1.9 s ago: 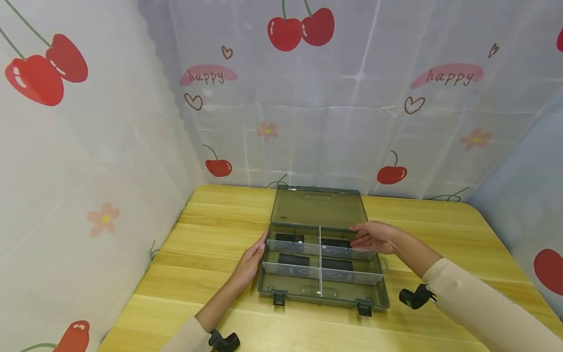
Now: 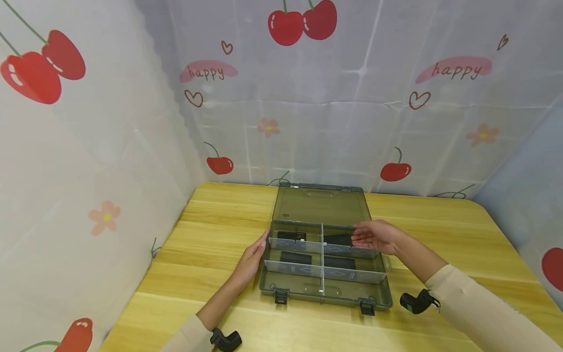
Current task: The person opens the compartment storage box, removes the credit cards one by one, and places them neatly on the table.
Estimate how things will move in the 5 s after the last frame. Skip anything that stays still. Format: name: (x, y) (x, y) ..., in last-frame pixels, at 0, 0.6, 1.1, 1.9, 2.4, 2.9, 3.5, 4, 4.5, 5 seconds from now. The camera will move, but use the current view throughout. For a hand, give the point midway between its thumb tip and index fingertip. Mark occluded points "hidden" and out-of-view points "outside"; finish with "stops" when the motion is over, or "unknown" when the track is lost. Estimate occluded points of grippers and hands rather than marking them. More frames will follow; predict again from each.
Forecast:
black credit card: (340, 241) (339, 239) (338, 238) (338, 238) (337, 237) (338, 235) (340, 233) (345, 233) (352, 231) (363, 226)
right hand: (356, 229) (355, 231) (353, 230) (349, 232) (348, 232) (350, 231) (356, 227) (362, 227) (369, 226) (381, 222)

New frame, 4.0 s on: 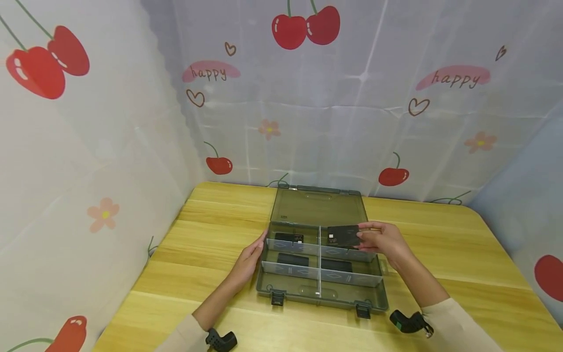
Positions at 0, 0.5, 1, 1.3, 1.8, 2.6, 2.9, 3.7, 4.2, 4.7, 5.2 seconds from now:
black credit card: (343, 236) (349, 234) (361, 229) (367, 225) (375, 221) (387, 219) (390, 220) (396, 225) (399, 230) (399, 235) (397, 237)
right hand: (359, 230) (367, 229) (379, 225) (384, 221) (392, 218) (404, 215) (407, 217) (412, 224) (416, 229) (414, 232) (412, 234)

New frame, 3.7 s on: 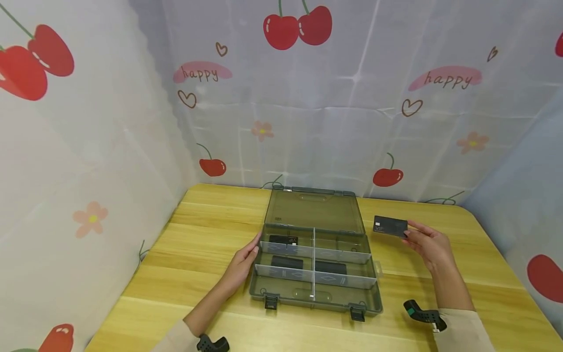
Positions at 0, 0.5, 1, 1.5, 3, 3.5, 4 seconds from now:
black credit card: (391, 226) (393, 232) (394, 236) (392, 238) stops
right hand: (407, 225) (410, 230) (408, 233) (406, 235) (412, 235) (413, 223) (404, 219)

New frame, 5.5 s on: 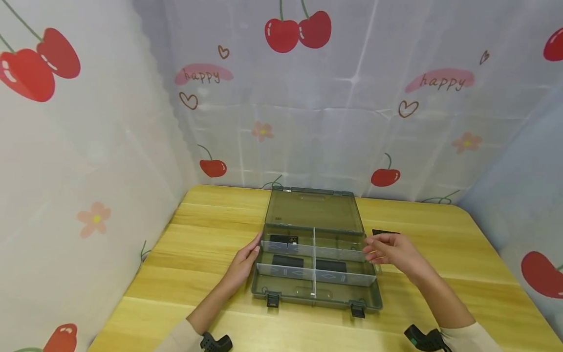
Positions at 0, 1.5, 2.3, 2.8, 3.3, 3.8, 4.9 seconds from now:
right hand: (368, 241) (351, 256) (352, 253) (351, 252) (348, 252) (344, 252) (339, 254)

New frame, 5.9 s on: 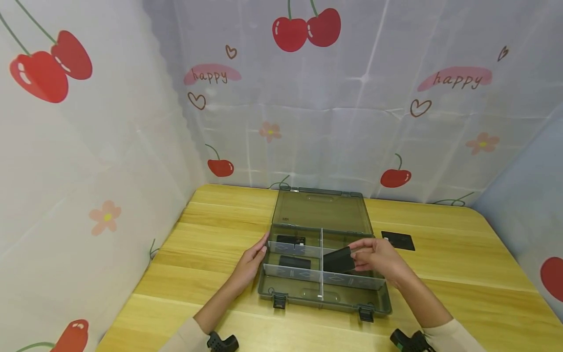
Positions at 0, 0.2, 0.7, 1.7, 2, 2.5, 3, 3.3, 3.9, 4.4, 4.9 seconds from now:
black credit card: (339, 259) (339, 258) (343, 255) (363, 235) (368, 231) (380, 224) (391, 219) (397, 218) (409, 216) (420, 215) (428, 218)
right hand: (353, 252) (354, 250) (360, 245) (382, 228) (387, 225) (398, 220) (411, 217) (417, 216) (429, 215) (440, 216) (448, 220)

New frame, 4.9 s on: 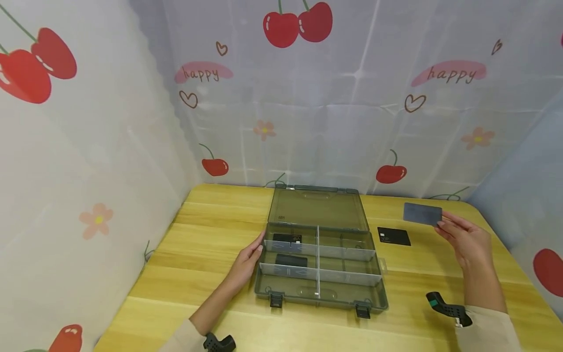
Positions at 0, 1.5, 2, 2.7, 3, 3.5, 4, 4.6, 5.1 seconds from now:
black credit card: (423, 214) (431, 232) (429, 236) (427, 238) stops
right hand: (443, 215) (447, 233) (445, 237) (446, 240) (445, 238) (446, 239) (446, 238) (449, 233) (448, 219)

